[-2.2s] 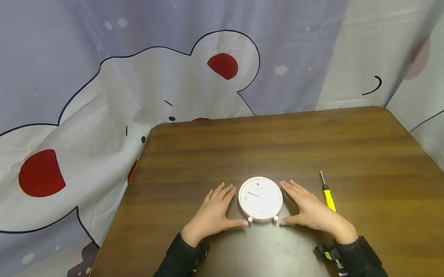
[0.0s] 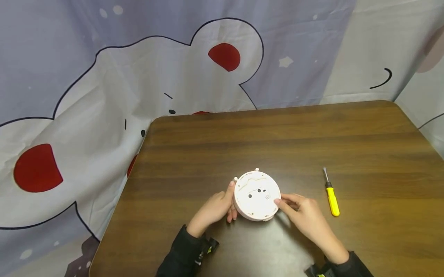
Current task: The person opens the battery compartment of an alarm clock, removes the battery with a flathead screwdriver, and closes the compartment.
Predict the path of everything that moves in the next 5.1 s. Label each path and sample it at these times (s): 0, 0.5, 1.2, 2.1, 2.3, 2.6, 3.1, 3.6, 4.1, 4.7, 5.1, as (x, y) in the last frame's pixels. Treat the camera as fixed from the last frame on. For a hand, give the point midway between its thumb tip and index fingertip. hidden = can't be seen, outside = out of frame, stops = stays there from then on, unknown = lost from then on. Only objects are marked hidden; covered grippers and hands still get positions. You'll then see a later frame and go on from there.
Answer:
small white battery cover: (254, 188) (254, 188) (256, 188) hidden hidden hidden hidden (255, 189) (253, 188) (240, 170) (230, 172)
left hand: (232, 198) (231, 199) (245, 189) (247, 187) (248, 187) (248, 186) (249, 187) (246, 186) (246, 187) (235, 172) (226, 172)

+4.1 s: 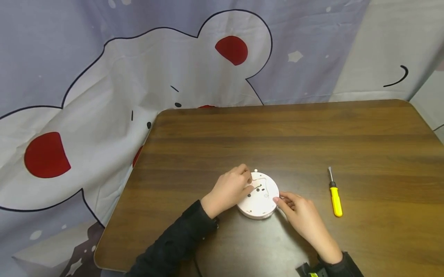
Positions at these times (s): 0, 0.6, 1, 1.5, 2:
small white battery cover: (255, 185) (243, 166) (233, 167) stops
left hand: (248, 184) (238, 167) (229, 168) stops

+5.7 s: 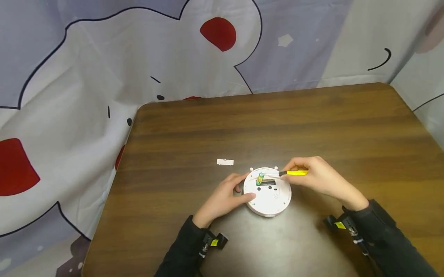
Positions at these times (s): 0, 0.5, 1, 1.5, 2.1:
right hand: (278, 177) (280, 174) (287, 180) (286, 180) (280, 176)

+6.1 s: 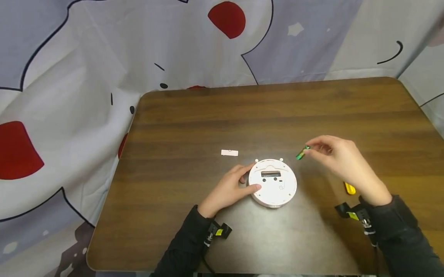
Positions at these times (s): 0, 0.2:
green battery: (303, 152) (323, 158)
right hand: (301, 150) (317, 150)

